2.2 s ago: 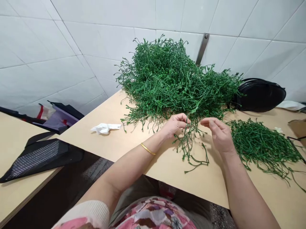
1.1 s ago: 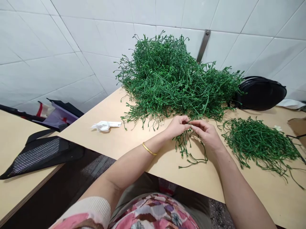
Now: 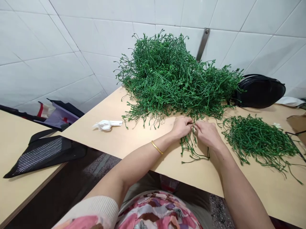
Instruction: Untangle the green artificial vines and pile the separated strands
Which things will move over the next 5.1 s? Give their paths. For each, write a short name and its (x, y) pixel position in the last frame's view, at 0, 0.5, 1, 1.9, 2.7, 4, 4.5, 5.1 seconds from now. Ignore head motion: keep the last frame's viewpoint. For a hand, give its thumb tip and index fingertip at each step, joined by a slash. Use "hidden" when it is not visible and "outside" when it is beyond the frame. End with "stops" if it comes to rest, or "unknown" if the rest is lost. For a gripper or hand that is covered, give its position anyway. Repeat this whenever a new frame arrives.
tangled bunch of green vines: (188, 140) (186, 136) (189, 138) (189, 141) (192, 143) (188, 136) (193, 136) (191, 133)
forked green vine strand: (204, 156) (207, 152) (205, 154) (206, 154) (206, 159) (207, 152) stops
left hand: (192, 125)/(192, 128) (189, 121)/(187, 123) (192, 124)/(190, 125) (191, 127)/(189, 128) (190, 127)/(191, 129) (190, 127)/(191, 123) (196, 126)/(194, 127) (193, 125)/(191, 121)
right hand: (195, 126)/(196, 132) (202, 127)/(202, 132) (190, 124)/(191, 125) (194, 126)/(192, 126) (195, 131)/(195, 134) (192, 125)/(191, 127) (197, 123)/(198, 123) (198, 125)/(194, 122)

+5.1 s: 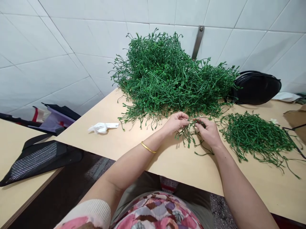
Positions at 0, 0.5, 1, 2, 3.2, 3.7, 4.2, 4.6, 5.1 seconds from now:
tangled bunch of green vines: (188, 132) (189, 138) (181, 132) (181, 135) (182, 138) (182, 138) stops
forked green vine strand: (206, 151) (206, 158) stops
left hand: (190, 123)/(188, 120) (194, 124)/(189, 123) (189, 120)/(186, 120) (192, 123)/(187, 122) (190, 125)/(189, 128) (191, 126)/(189, 129) (189, 126)/(186, 129) (187, 126)/(188, 129) (192, 127)/(191, 129)
right hand: (195, 123)/(192, 121) (193, 125)/(193, 124) (194, 123)/(195, 125) (190, 124)/(190, 125) (192, 125)/(192, 125) (193, 128)/(191, 126) (192, 127)/(189, 125) (192, 127)/(189, 126) (192, 125)/(193, 131)

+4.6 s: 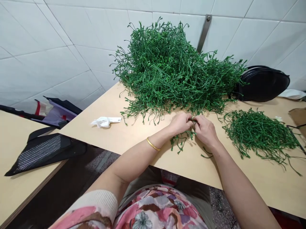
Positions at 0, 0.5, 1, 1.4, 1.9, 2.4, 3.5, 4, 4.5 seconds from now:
tangled bunch of green vines: (184, 135) (182, 134) (186, 134) (183, 133) (184, 135) (184, 134) (185, 133) (180, 131) (178, 127)
thin green vine strand: hidden hidden hidden hidden hidden hidden (180, 150) (177, 147) (173, 146)
small bundle of green vine strands: hidden hidden (216, 126) (205, 130) (206, 135) (203, 133) hidden (271, 111) hidden
left hand: (190, 122)/(190, 125) (195, 122)/(194, 125) (202, 114)/(195, 121) (197, 118)/(191, 122) (196, 117)/(191, 121) (195, 117)/(191, 120) (195, 120)/(191, 121) (190, 111)/(187, 114) (183, 106)/(184, 106)
right hand: (195, 123)/(191, 122) (195, 121)/(196, 127) (211, 110)/(214, 117) (196, 115)/(197, 118) (193, 121)/(196, 123) (194, 116)/(197, 119) (194, 126)/(192, 130) (259, 113)/(262, 115) (182, 126)/(182, 115)

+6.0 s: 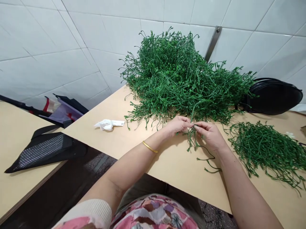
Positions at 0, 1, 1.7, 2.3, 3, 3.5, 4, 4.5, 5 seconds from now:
left hand: (197, 125)/(188, 127) (194, 124)/(188, 124) (192, 125)/(188, 125) (192, 125)/(188, 124) (194, 127)/(189, 125) (189, 122)/(185, 121) (188, 123)/(186, 122) (193, 125)/(190, 124) (193, 130)/(188, 131)
right hand: (194, 127)/(192, 126) (193, 126)/(193, 128) (191, 127)/(191, 127) (195, 126)/(196, 124) (195, 126)/(199, 123) (205, 129)/(202, 126) (213, 120)/(210, 117) (193, 126)/(193, 131) (193, 126)/(197, 133)

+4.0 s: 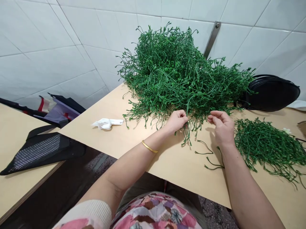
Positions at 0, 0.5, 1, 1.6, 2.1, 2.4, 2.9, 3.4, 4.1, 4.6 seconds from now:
left hand: (187, 121)/(185, 119) (192, 123)/(190, 122) (193, 128)/(188, 128) (194, 122)/(190, 125) (195, 123)/(193, 125) (191, 127)/(191, 124) (185, 123)/(187, 125) (191, 118)/(186, 119) (194, 121)/(190, 119) (192, 123)/(190, 122)
right hand: (212, 118)/(210, 114) (193, 123)/(193, 128) (192, 123)/(196, 131) (194, 120)/(193, 122) (193, 122)/(198, 129) (194, 122)/(194, 126) (190, 124)/(192, 129) (257, 127)/(266, 128) (193, 122)/(193, 123) (194, 126)/(191, 123)

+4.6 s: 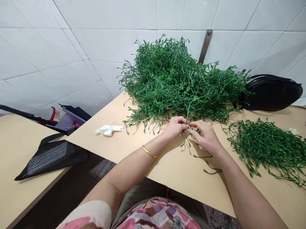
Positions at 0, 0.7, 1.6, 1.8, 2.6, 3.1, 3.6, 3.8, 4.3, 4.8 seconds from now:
tangled bunch of green vines: (186, 132) (188, 132) (195, 127) (191, 128) (190, 130) (191, 131) (193, 131) (193, 133) (190, 128) (186, 131)
left hand: (189, 127)/(187, 126) (187, 129)/(187, 128) (197, 126)/(194, 130) (193, 125)/(188, 127) (187, 129)/(189, 132) (188, 130)/(189, 132) (190, 131)/(191, 135) (189, 131)/(190, 135) (189, 127)/(189, 130) (190, 125)/(186, 127)
right hand: (191, 129)/(188, 126) (191, 128)/(188, 129) (196, 117)/(197, 129) (192, 124)/(192, 131) (188, 129)/(192, 130) (190, 129)/(192, 129) (191, 131)/(193, 129) (190, 132)/(192, 128) (190, 130)/(189, 129) (190, 129)/(187, 127)

